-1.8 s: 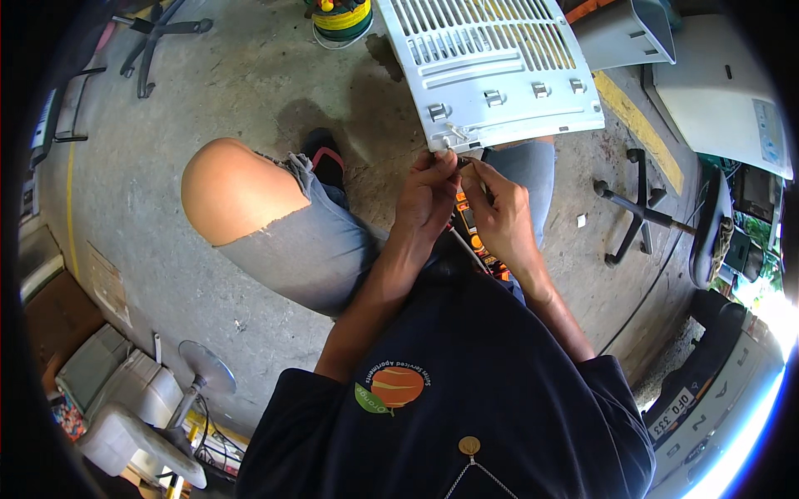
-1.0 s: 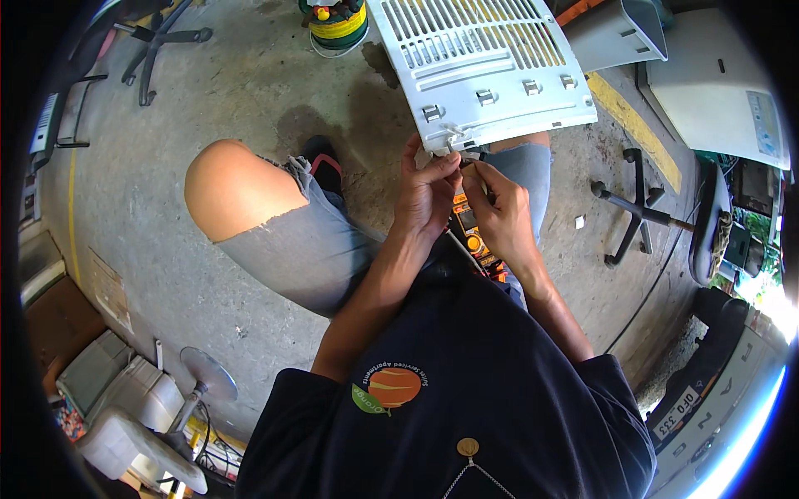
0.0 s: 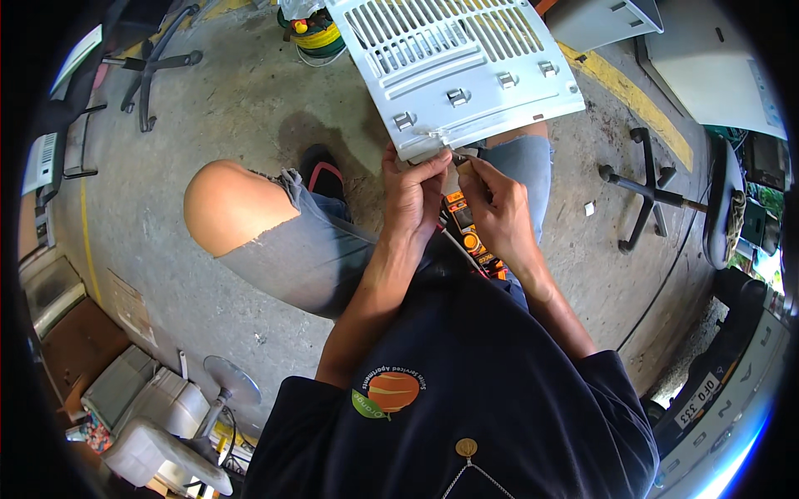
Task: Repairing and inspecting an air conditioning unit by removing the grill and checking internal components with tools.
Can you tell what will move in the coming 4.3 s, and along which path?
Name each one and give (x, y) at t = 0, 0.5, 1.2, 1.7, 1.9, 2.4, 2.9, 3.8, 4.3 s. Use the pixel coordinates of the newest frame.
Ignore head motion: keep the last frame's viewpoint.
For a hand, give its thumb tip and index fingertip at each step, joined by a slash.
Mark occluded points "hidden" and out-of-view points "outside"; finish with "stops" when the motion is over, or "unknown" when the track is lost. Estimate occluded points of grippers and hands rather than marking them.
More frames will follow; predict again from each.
small wooden-handled curved knife: (462, 161) (453, 159) (456, 160) (447, 161) (452, 159) (442, 163) (434, 163) stops
left hand: (444, 161)/(413, 133) (438, 163)/(409, 130) (439, 162)/(410, 131) (432, 163)/(406, 128) (436, 162)/(409, 131) (430, 166)/(413, 128) (419, 163)/(408, 128) (429, 163)/(411, 130) (422, 163)/(406, 131)
right hand: (468, 182)/(464, 184) (462, 183)/(459, 182) (460, 180)/(457, 183) (452, 182)/(450, 185) (456, 180)/(454, 183) (447, 184)/(444, 183) stops

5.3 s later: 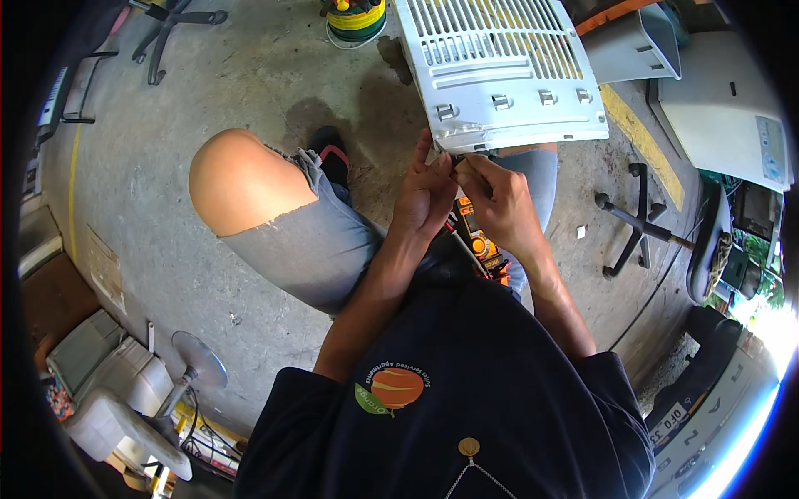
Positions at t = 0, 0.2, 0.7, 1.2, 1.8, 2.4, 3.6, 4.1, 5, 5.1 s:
small wooden-handled curved knife: (459, 161) (462, 160) (474, 159) (480, 156) (504, 162) (507, 159) (502, 157) (506, 159) (523, 161) (509, 159)
right hand: (467, 181)/(463, 177) (468, 181)/(464, 179) (470, 181)/(466, 179) (485, 180)/(479, 172) (500, 180)/(495, 174) (510, 178)/(503, 163) (507, 179)/(502, 175) (515, 179)/(509, 173) stops

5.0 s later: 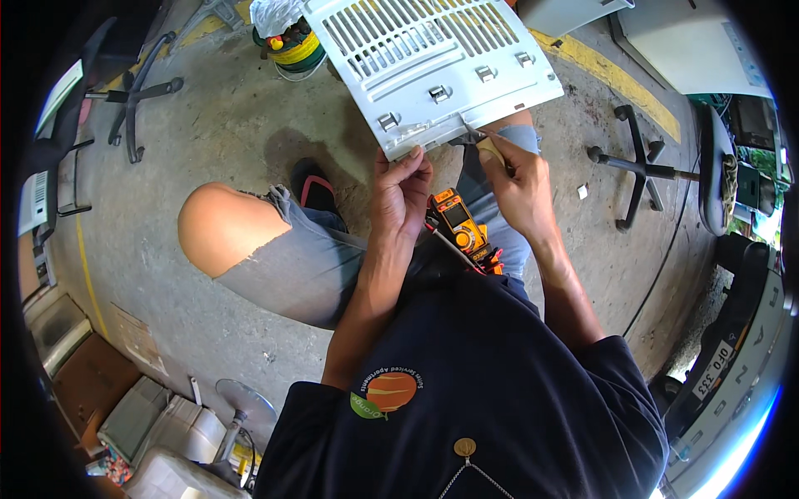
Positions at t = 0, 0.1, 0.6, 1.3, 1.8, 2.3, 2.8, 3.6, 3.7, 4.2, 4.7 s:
small wooden-handled curved knife: (483, 142) (469, 145) (467, 143) (464, 145) (475, 145) (486, 146) (514, 142) (583, 152) (578, 136) (440, 33) (396, 131)
white cloth rag: (276, 16) (276, 16) (276, 16) (276, 16) (276, 16) (276, 16) (276, 16) (279, 7) (264, 0) (243, 99) (281, 119)
right hand: (481, 165)/(474, 158) (484, 164)/(477, 157) (485, 164)/(479, 162) (467, 170)/(464, 171) (472, 169)/(465, 162) (483, 166)/(474, 149) (509, 154)/(505, 136) (575, 160)/(573, 142) (567, 147)/(565, 128) (439, 65)/(429, 11) (431, 147)/(401, 117)

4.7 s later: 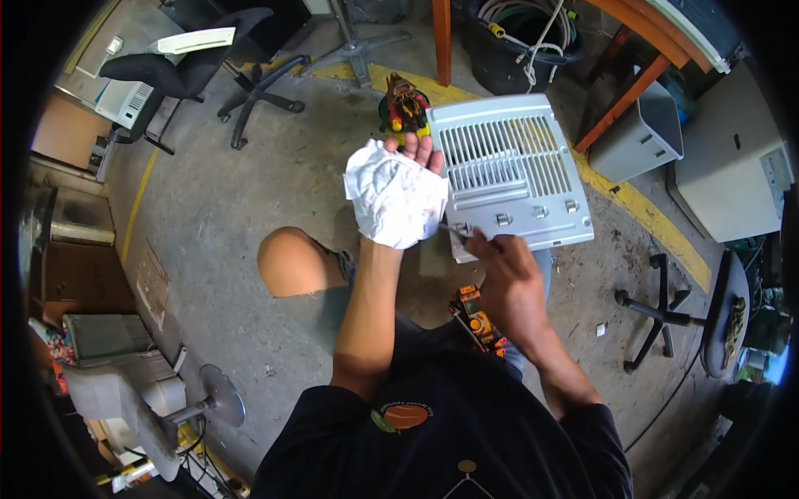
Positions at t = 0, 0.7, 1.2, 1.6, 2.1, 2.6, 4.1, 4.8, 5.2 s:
white vented metal casing: (508, 172) (494, 171) (504, 171) (501, 176) (503, 179) (503, 177) (543, 171) (519, 192) (509, 192)
small wooden-handled curved knife: (467, 236) (603, 236) (611, 233) (610, 233) (610, 243) (606, 248) (582, 273) (585, 291) (574, 292)
white cloth rag: (396, 196) (555, 205) (464, 259) (419, 241) (461, 243) (391, 202) (404, 96) stops
left hand: (379, 147)/(389, 144) (563, 235)/(567, 235) (469, 244)/(471, 235) (405, 242)/(407, 224) (444, 211)/(446, 202) (384, 164)/(375, 161) (457, 54)/(476, 73) (599, 123)/(578, 122) (582, 146)/(572, 138)
right hand: (486, 255)/(474, 227) (584, 226)/(590, 218) (585, 223)/(594, 213) (588, 225)/(597, 215) (588, 233)/(594, 221) (585, 238)/(590, 226) (554, 249)/(562, 231) (579, 275)/(581, 271) (579, 286)/(567, 279)

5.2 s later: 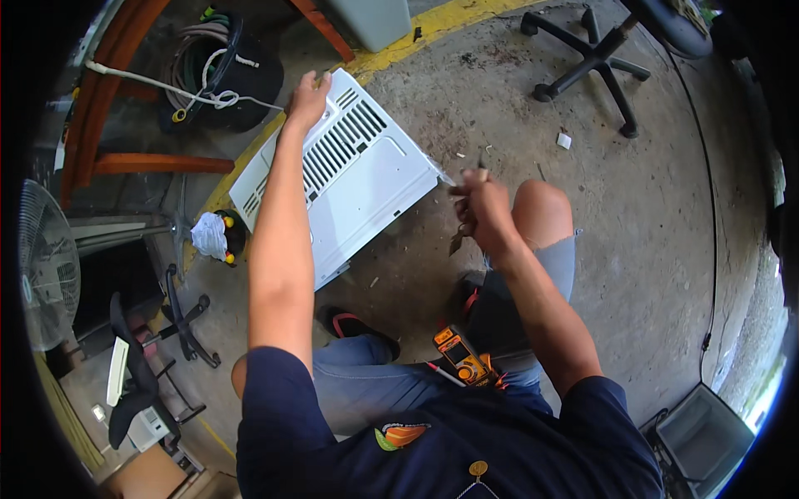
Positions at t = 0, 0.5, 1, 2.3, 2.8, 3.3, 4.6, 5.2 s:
white vented metal casing: (340, 175) (327, 186) (341, 182) (354, 174) stops
small wooden-handled curved knife: (482, 171) (448, 92) (457, 147) (459, 203) stops
left hand: (320, 69)/(314, 73) (434, 229)/(435, 227) (420, 200)/(439, 202) (449, 199)/(435, 179) (446, 203)/(447, 195) (444, 206)/(448, 199) stops
right hand: (477, 162)/(462, 170) (452, 86)/(450, 104) (453, 157)/(458, 162) (469, 219)/(468, 205) (466, 221)/(468, 195) (467, 223)/(469, 198) stops

